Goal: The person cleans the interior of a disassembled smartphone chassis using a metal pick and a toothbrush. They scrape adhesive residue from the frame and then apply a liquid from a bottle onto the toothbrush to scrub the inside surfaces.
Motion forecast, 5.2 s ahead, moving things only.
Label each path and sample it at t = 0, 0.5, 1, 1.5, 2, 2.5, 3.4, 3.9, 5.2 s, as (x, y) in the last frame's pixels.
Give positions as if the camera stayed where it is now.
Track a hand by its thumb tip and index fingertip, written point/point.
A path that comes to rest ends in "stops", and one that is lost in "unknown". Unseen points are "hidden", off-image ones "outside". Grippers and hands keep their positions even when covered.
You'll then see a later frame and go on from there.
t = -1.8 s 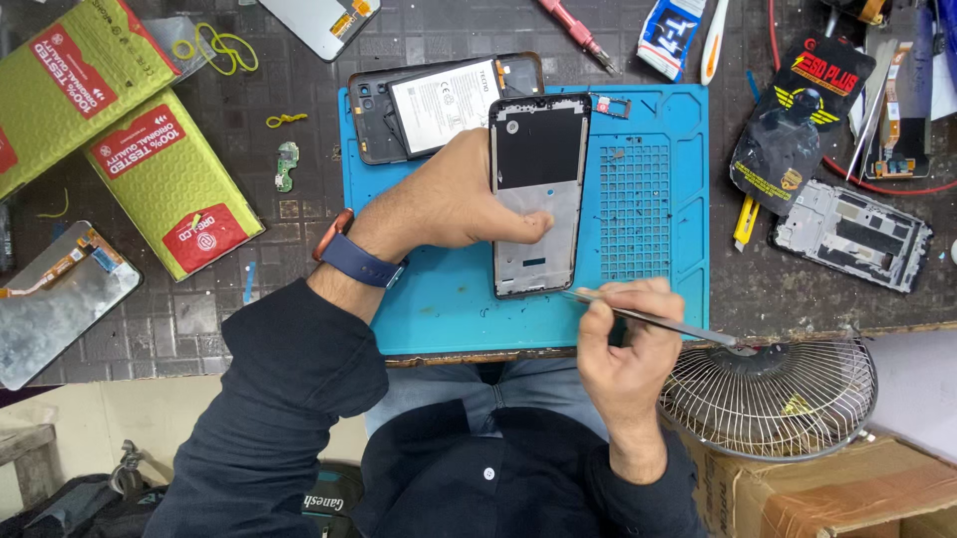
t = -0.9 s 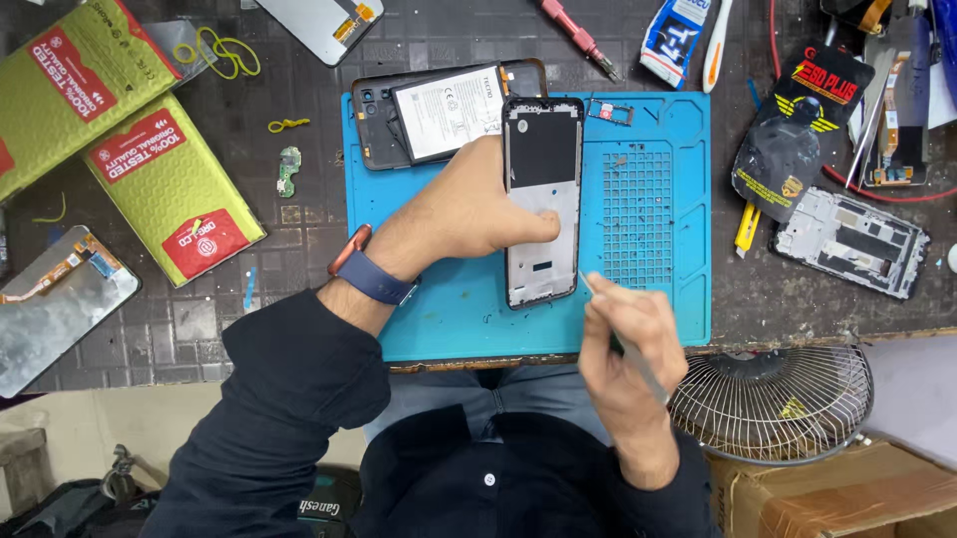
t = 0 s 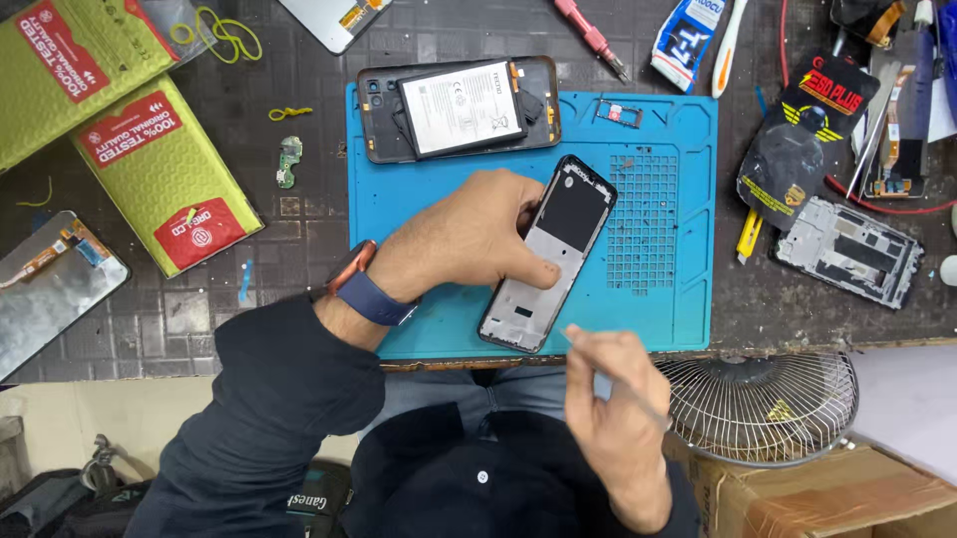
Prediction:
smartphone chassis frame, grey and black: (547, 254) (542, 266) (541, 266) (541, 266) (541, 263) (537, 263) (532, 260) (545, 166) (505, 194)
metal tweezers used as a pick: (618, 383) (681, 260) (649, 262) (645, 266) (648, 251) (653, 264) (660, 252) (715, 275) (672, 263)
left hand: (545, 275)/(538, 244) (543, 291)/(544, 256) (540, 291)/(541, 257) (543, 291)/(542, 252) (542, 286)/(541, 256) (541, 289)/(544, 254) (499, 295)/(540, 218) (518, 166)/(518, 68) (520, 118)/(508, 83)
right hand: (573, 346)/(583, 339) (627, 257)/(642, 248) (599, 279)/(609, 269) (593, 282)/(603, 273) (599, 272)/(606, 262) (598, 274)/(607, 263) (607, 262)/(620, 253) (652, 278)/(671, 270) (611, 256)/(630, 249)

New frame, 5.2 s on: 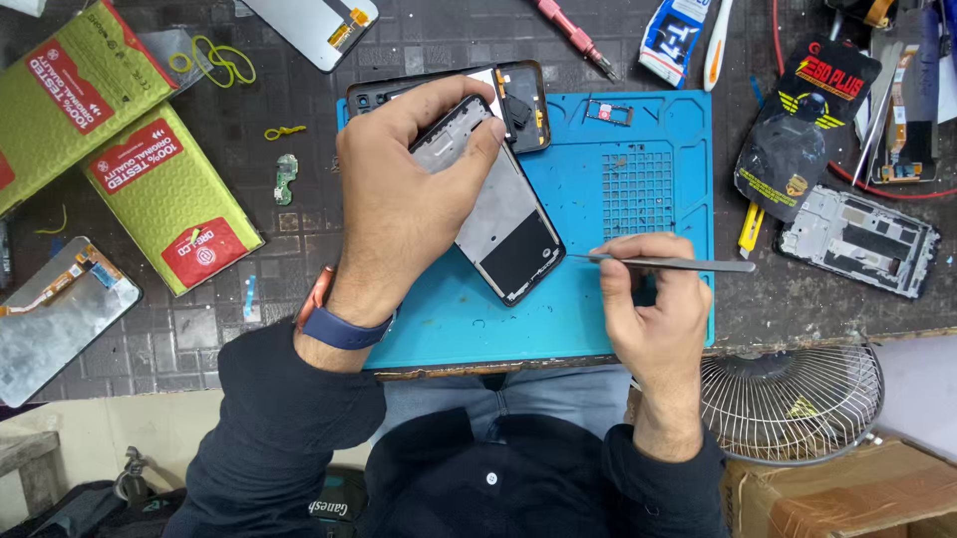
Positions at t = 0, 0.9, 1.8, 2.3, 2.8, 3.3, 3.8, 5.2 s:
smartphone chassis frame, grey and black: (486, 202) (486, 200) (490, 199) (486, 198) (479, 211) (495, 265) (500, 271) (500, 275)
metal tweezers used as a pick: (662, 262) (645, 252) (659, 251) (616, 312) (597, 338) (581, 402) (594, 422) (583, 375)
left hand: (494, 126)/(481, 92) (498, 125)/(486, 88) (497, 125)/(484, 90) (484, 117)/(469, 89) (474, 126)/(465, 100) (509, 184)/(501, 159) (513, 192)/(502, 166) (513, 196)/(505, 173)
right hand: (601, 257)/(620, 249) (593, 256)/(601, 249) (603, 253)/(614, 244) (584, 284)/(581, 261) (575, 308)/(579, 291) (564, 361)/(562, 352) (570, 383)/(573, 367) (554, 341)/(559, 328)

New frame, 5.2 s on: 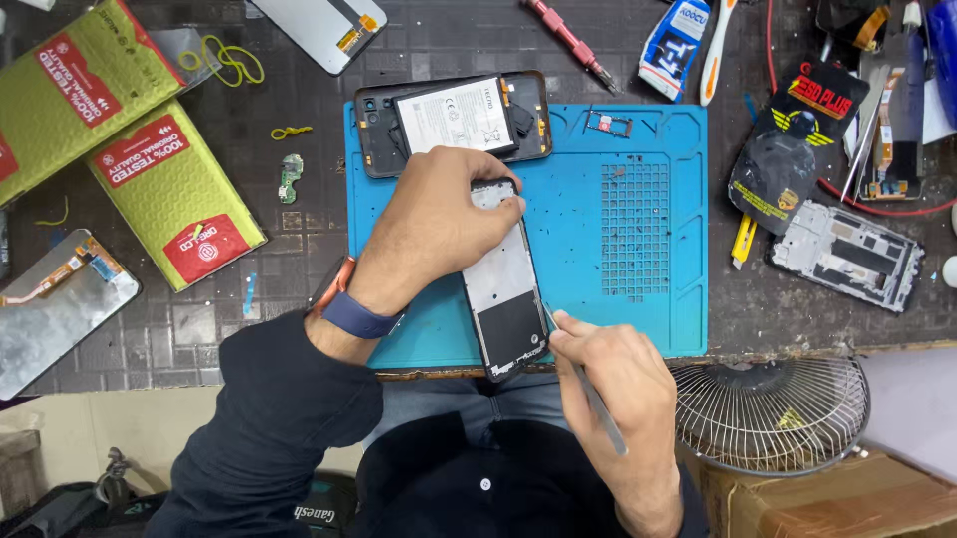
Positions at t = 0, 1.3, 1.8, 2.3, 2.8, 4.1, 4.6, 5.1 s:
smartphone chassis frame, grey and black: (502, 279) (521, 259) (580, 286) (547, 247) (541, 248) stops
metal tweezers used as a pick: (585, 380) (719, 320) (793, 348) (758, 303) (712, 311) (607, 326) (562, 327) (554, 325)
left hand: (517, 202)/(509, 179) (525, 182)/(541, 161) (542, 244)/(556, 211) (526, 260)/(532, 226) (518, 265)/(522, 235) stops
right hand: (556, 346)/(561, 332) (641, 297)/(660, 291) (760, 332)/(748, 313) (678, 274)/(696, 272) (651, 286)/(670, 282) (559, 308)/(577, 301) (516, 313)/(533, 304) (512, 313)/(524, 308)

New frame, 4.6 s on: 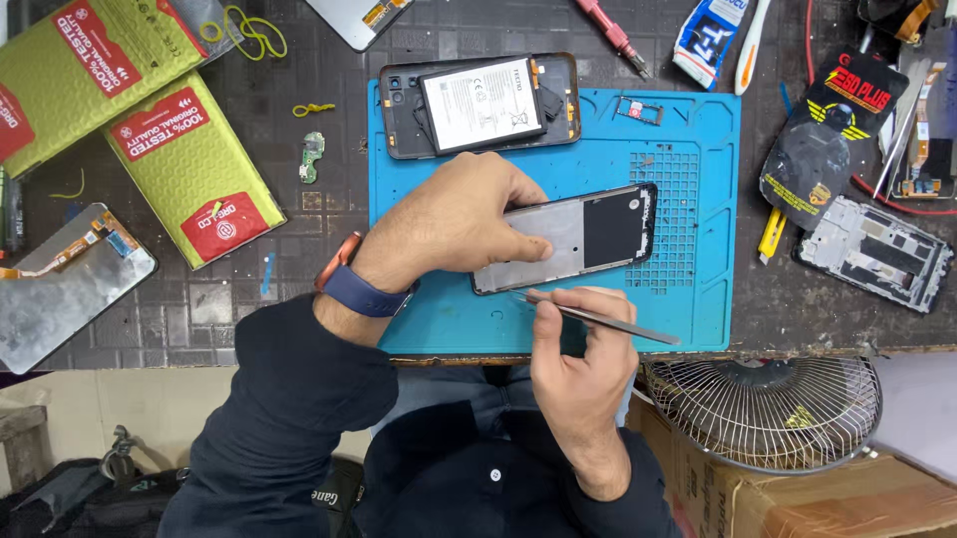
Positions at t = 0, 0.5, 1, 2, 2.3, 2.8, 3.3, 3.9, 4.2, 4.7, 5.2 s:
smartphone chassis frame, grey and black: (562, 239) (563, 240) (563, 239) (560, 239) (561, 238) (553, 231) (589, 244) (564, 209) (577, 225) (575, 250) (583, 258)
metal tweezers used as a pick: (595, 317) (586, 314) (573, 313) (560, 289) (566, 279) (797, 118) (845, 70) (917, 88) stops
white and orange toothbrush: (755, 30) (755, 30) (755, 30) (755, 30) (755, 30) (755, 30) (755, 30) (943, 18) (730, 308) (697, 325) (695, 336)
left hand: (542, 257)/(540, 219) (542, 258)/(539, 218) (543, 257)/(539, 216) (534, 253)/(536, 212) (530, 253)/(532, 218) (532, 249)/(523, 216) (570, 262)/(563, 245) (554, 239)/(607, 203) (562, 259)/(610, 205) (584, 268)/(566, 261) (587, 270)/(583, 264)
right hand: (538, 301)/(557, 293) (534, 301)/(547, 296) (516, 301)/(530, 294) (506, 290)/(518, 279) (517, 285)/(529, 272) (737, 158)/(759, 123) (767, 61)/(821, 34) (874, 146)/(852, 141) (725, 326)/(706, 305) (688, 343)/(715, 281) (685, 366)/(713, 303)

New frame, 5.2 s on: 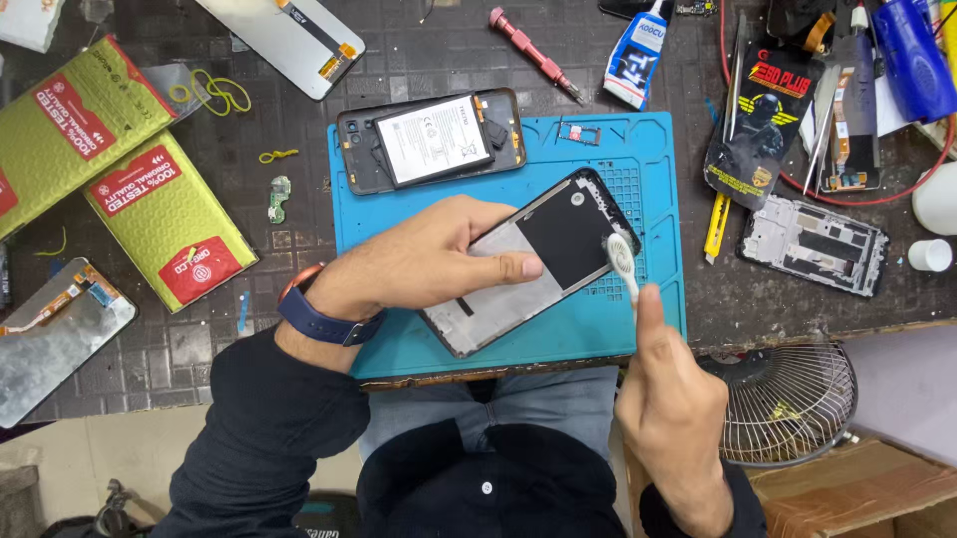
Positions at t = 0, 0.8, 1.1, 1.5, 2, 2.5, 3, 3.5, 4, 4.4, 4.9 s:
smartphone chassis frame, grey and black: (528, 262) (524, 241) (533, 241) (537, 242) (533, 232) (491, 185) (493, 199) (485, 211) (502, 222) (495, 214) (492, 207)
white and orange toothbrush: (640, 321) (555, 415) (481, 449) (599, 304) (605, 300) (564, 373) (573, 380) (575, 376) (524, 406) (534, 393) (553, 380)
left hand: (531, 271)/(532, 267) (535, 244)/(547, 241) (540, 242)/(553, 236) (536, 234)/(556, 233) (523, 217)/(546, 213) (497, 184)/(545, 148) (408, 171)/(550, 166) (396, 192)/(545, 181) (420, 220)/(551, 181) (404, 217)/(550, 192) (402, 186)/(543, 182)
right hand: (644, 354)/(653, 290) (565, 410)/(557, 368) (500, 470)/(473, 410) (554, 330)/(540, 313) (562, 332)/(558, 349) (549, 375)/(589, 322) (569, 378)/(591, 332) (567, 373)/(575, 320) (525, 417)/(514, 348) (529, 404)/(519, 344) (547, 403)/(553, 341)

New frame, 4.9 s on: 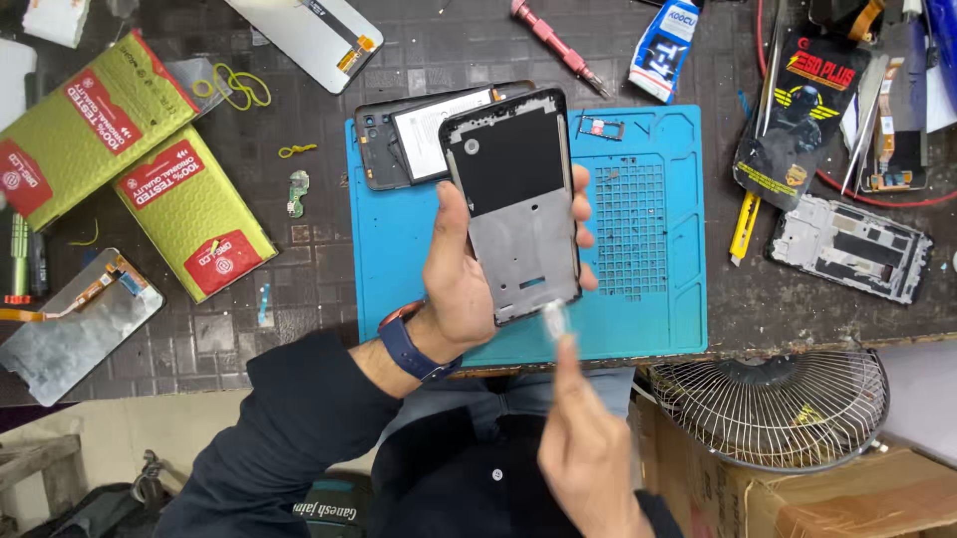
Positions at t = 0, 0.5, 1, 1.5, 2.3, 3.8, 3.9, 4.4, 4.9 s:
smartphone chassis frame, grey and black: (516, 206) (493, 199) (514, 225) (521, 232) (483, 212) (508, 243) (503, 238) (552, 260) (576, 323)
white and orange toothbrush: (573, 386) (586, 410) (533, 376) (533, 357) (518, 419) (539, 394) (539, 411) (660, 336) (708, 248)
left hand: (425, 183)/(571, 180) (403, 172)/(555, 175) (424, 208)/(562, 209) (432, 237)/(568, 228) (386, 208)/(531, 202) (413, 211)/(561, 228) (411, 203)/(561, 219) (452, 210)/(612, 235) (610, 342)/(644, 323)
right hand: (567, 404)/(575, 343) (580, 422)/(601, 365) (525, 384)/(523, 318) (532, 379)/(517, 305) (503, 435)/(464, 370) (531, 399)/(521, 335) (533, 418)/(518, 355) (633, 346)/(625, 334) (673, 257)/(693, 221)

